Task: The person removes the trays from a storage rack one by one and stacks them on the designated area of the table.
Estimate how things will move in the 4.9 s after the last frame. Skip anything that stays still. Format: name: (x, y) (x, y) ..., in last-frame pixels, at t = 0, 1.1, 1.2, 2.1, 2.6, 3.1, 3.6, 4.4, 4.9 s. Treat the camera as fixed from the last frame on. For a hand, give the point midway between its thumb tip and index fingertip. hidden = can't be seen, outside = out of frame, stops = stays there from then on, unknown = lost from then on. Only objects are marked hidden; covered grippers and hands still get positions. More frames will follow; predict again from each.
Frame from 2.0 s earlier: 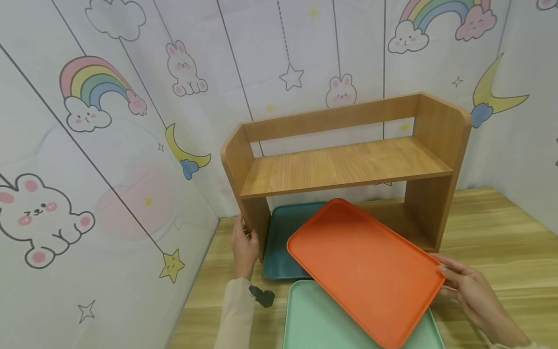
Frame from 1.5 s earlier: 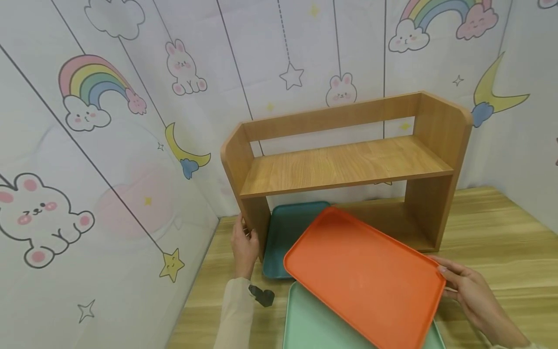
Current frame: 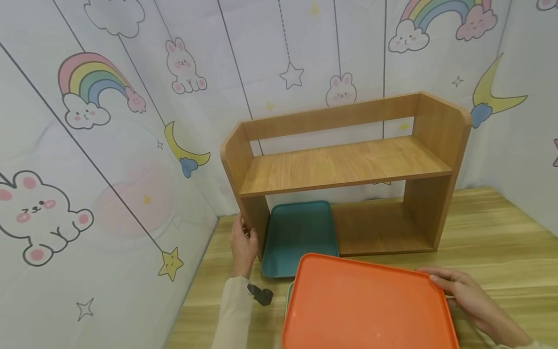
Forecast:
orange plastic tray: (368, 309) (363, 317) (363, 317) (359, 318) stops
right hand: (414, 270) (399, 276) (399, 276) (399, 278) (378, 251) (348, 256) (334, 258) (332, 253) (342, 245)

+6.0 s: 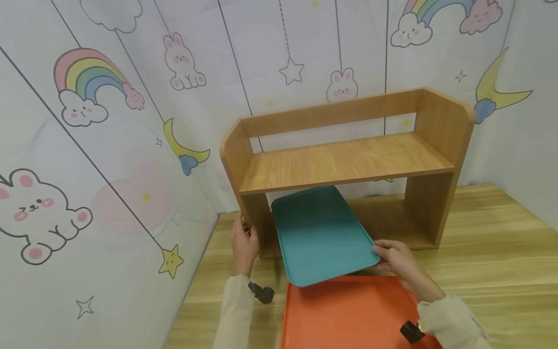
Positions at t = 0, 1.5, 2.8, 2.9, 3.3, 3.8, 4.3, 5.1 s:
teal plastic tray: (323, 233) (349, 272) (364, 299) (364, 301) (365, 306) (362, 310) (363, 314) (362, 315)
right hand: (365, 243) (398, 247) (402, 253) (402, 254) (398, 257) (395, 263) (394, 267) (391, 269)

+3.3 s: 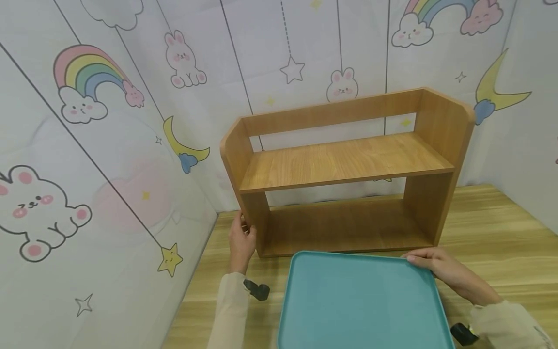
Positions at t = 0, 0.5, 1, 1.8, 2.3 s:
right hand: (397, 257) (394, 263) (393, 267) stops

